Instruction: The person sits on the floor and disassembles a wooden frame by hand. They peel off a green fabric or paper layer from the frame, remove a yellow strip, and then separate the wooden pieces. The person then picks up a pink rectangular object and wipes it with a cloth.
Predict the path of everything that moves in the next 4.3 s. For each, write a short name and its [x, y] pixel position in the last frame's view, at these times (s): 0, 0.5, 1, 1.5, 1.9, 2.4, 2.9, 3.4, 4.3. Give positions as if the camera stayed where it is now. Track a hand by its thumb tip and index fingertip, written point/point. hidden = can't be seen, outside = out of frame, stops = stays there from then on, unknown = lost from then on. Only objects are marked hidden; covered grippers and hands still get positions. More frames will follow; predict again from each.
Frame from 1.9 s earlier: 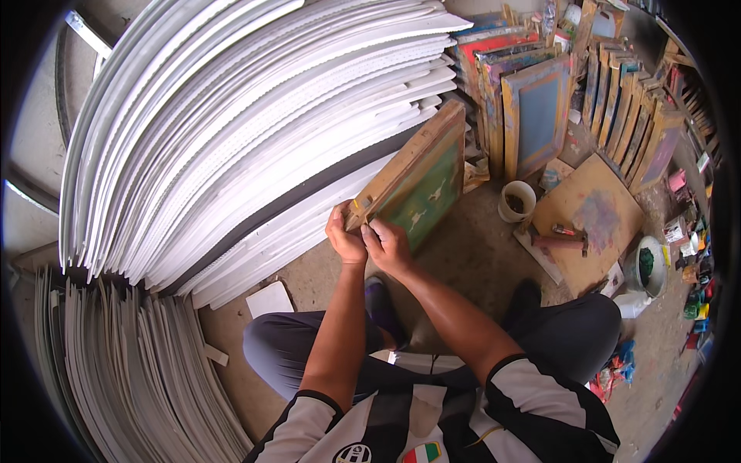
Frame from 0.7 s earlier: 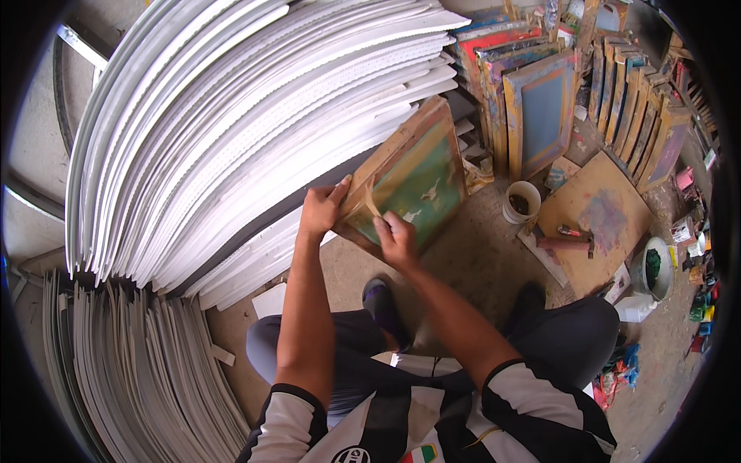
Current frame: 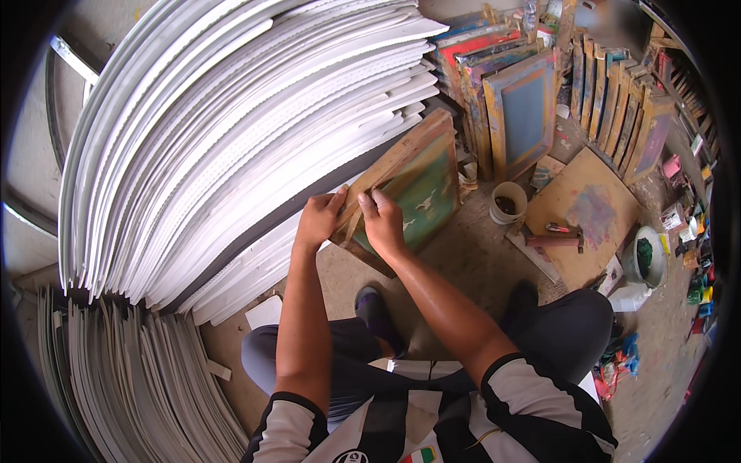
wooden screen frame: [397, 189] [400, 187] [398, 189] [399, 189] [398, 189] [399, 189] [400, 189] [397, 191] [384, 203]
green mesh sheet with tape edging: [415, 199] [417, 199] [413, 201] [415, 198] [415, 197] [414, 198] [416, 199] [411, 207] [399, 215]
left hand: [343, 187]/[342, 206] [354, 181]/[346, 196] [369, 174]/[352, 187] [360, 171]/[355, 186] [360, 170]/[355, 186] [361, 171]/[356, 187] [364, 171]/[360, 186] [365, 175]/[361, 187] [332, 193]/[342, 207]
right hand: [360, 192]/[365, 201] [367, 196]/[366, 200] [373, 223]/[376, 230] [359, 196]/[366, 212] [368, 211]/[367, 214] [369, 213]/[369, 218] [363, 216]/[364, 223] [333, 230]/[343, 233] [333, 253]/[339, 254]

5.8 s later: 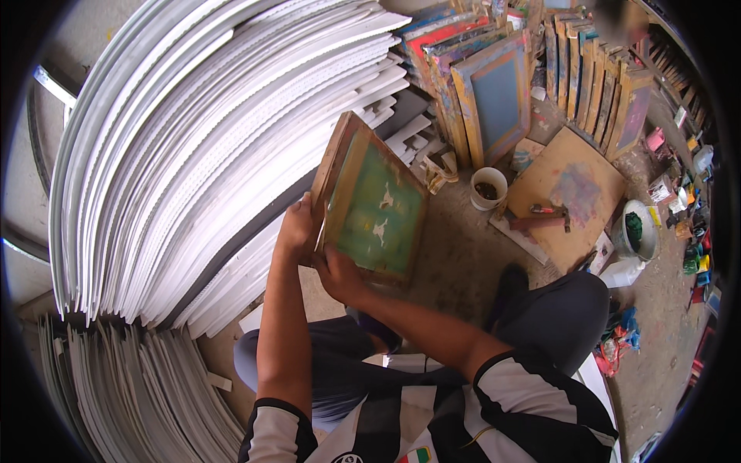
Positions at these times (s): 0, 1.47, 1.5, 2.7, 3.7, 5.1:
left hand: [306, 194]/[317, 206] [315, 192]/[318, 204] [315, 193]/[317, 204] [313, 179]/[312, 188] [317, 172]/[315, 184] [319, 171]/[306, 203]
right hand: [315, 257]/[323, 258] [336, 234]/[340, 244] [334, 236]/[338, 246] [314, 246]/[327, 249] [323, 251]/[329, 243] [361, 242]/[359, 240]

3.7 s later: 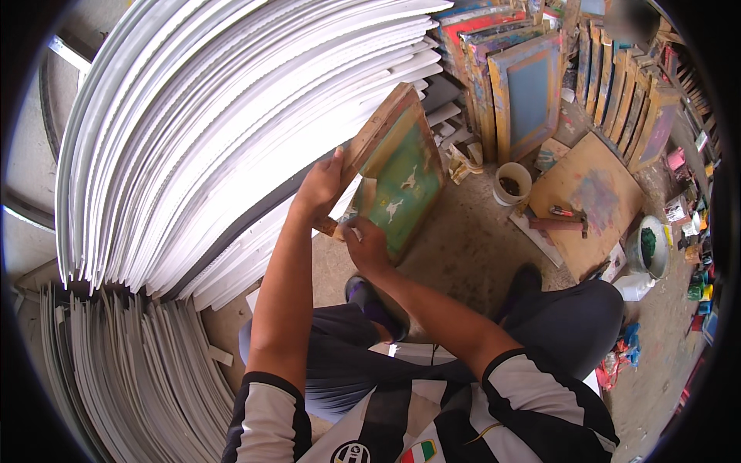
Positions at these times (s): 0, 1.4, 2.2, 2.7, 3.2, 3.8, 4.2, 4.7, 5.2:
green mesh sheet with tape edging: [399, 189] [398, 181] [410, 170] [410, 174] [408, 177] [405, 181] [404, 182] [393, 191] [392, 185]
left hand: [342, 150]/[338, 163] [344, 149]/[327, 181] [341, 150]/[341, 167] [345, 157]/[344, 171] [346, 155]/[345, 169] [342, 159]/[339, 172] stops
right hand: [341, 232]/[348, 224] [380, 225]/[378, 223] [363, 174]/[374, 162] [356, 154]/[364, 167] [359, 158]/[361, 165] [358, 152]/[361, 161] [357, 158]/[361, 162] [373, 152]/[378, 145] [331, 245]/[346, 213]

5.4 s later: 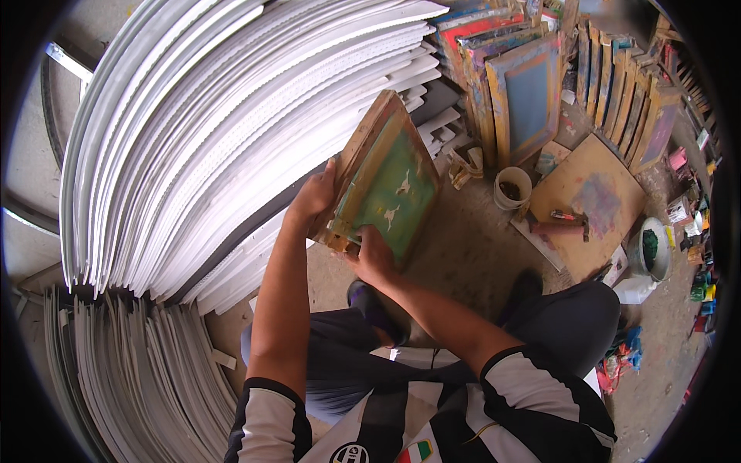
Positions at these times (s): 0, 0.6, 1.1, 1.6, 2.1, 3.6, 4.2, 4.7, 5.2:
wooden screen frame: [376, 178] [376, 172] [385, 216] [394, 206] [402, 182] [392, 202] [402, 211] stops
green mesh sheet with tape edging: [389, 194] [401, 183] [401, 240] [398, 229] [399, 222] [393, 225] [400, 241] stops
left hand: [333, 160]/[330, 178] [340, 140]/[349, 158] [369, 191]/[377, 193] [388, 174]/[387, 194] [398, 168]/[394, 188] [406, 181]/[390, 201] [415, 185]/[400, 207] [416, 182]/[402, 196] [412, 179]/[406, 194]
right hand: [337, 256]/[356, 233] [371, 237]/[377, 237] [392, 185]/[392, 196] [411, 184]/[419, 175] [415, 190]/[421, 178] [410, 213]/[417, 216] [413, 214]/[426, 212] [420, 199]/[428, 196] [416, 208]/[425, 197]

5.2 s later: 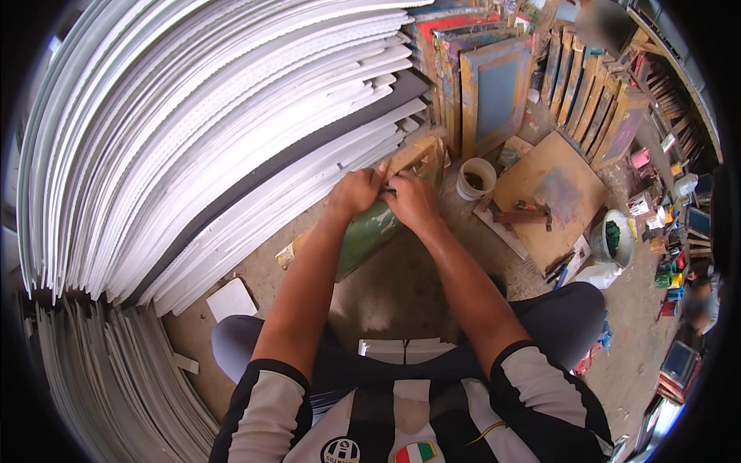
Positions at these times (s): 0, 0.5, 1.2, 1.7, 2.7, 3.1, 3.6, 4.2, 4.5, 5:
wooden screen frame: [368, 199] [363, 197] [381, 233] [387, 230] [358, 240] [367, 233] stops
green mesh sheet with tape edging: [370, 227] [362, 226] [411, 222] [421, 223] [354, 273] [367, 271] [373, 264] [368, 268] [362, 272] [363, 274]
tied bundle of white boards: [404, 351] [404, 351] [404, 351] [417, 387] [414, 374] stops
left hand: [380, 166]/[371, 182] [371, 170]/[365, 191] [374, 223]/[363, 241] [381, 227]/[369, 244] [363, 210]/[353, 227] [365, 200]/[362, 213] [379, 200]/[369, 213] [377, 208]/[367, 208] [365, 213]/[354, 224] [365, 213]/[345, 242]
right hand: [383, 196]/[392, 186] [360, 216]/[380, 188] [364, 336]/[368, 311] [391, 413]/[385, 391] [344, 279]/[355, 272] [372, 236]/[385, 222] [382, 226]/[386, 224] [377, 246]/[387, 236] [376, 241]/[381, 235] [363, 248]/[369, 239]

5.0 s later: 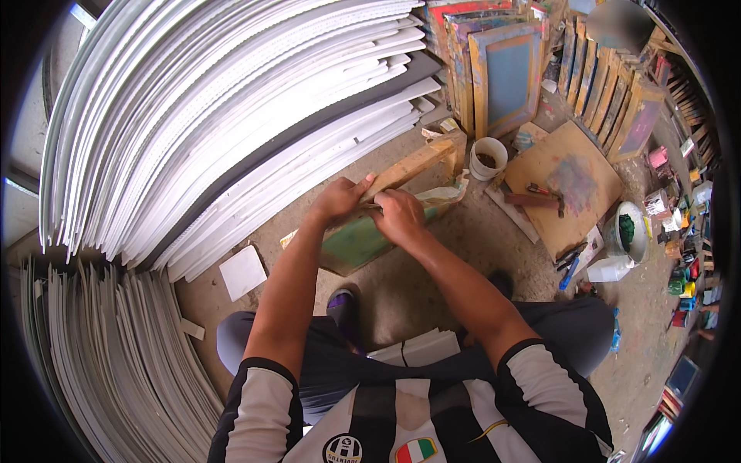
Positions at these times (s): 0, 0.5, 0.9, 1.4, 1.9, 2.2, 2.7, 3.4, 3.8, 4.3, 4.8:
wooden screen frame: [373, 194] [383, 183] [383, 182] [386, 184] [384, 184] [383, 185] [385, 186] [388, 182] [389, 184] [388, 184] [382, 183]
green mesh sheet with tape edging: [368, 235] [374, 225] [373, 224] [376, 227] [373, 226] [371, 228] [371, 228] [384, 218] stops
left hand: [373, 174]/[353, 204] [387, 163]/[365, 192] [385, 162]/[363, 191] [386, 162]/[367, 190] [371, 173]/[358, 193] [373, 174]/[359, 194] [374, 171]/[355, 193] [351, 180]/[339, 193] [351, 177]/[335, 203] [352, 175]/[335, 202] [327, 187]/[317, 207]
right hand: [370, 210]/[376, 202] [381, 200]/[384, 195] [383, 202]/[387, 201] [375, 208]/[380, 203] [369, 205]/[376, 202] [370, 206]/[376, 206] [374, 220]/[377, 218] [352, 214]/[357, 215] [352, 216]/[351, 218] [356, 227]/[354, 223] [324, 222]/[325, 217]

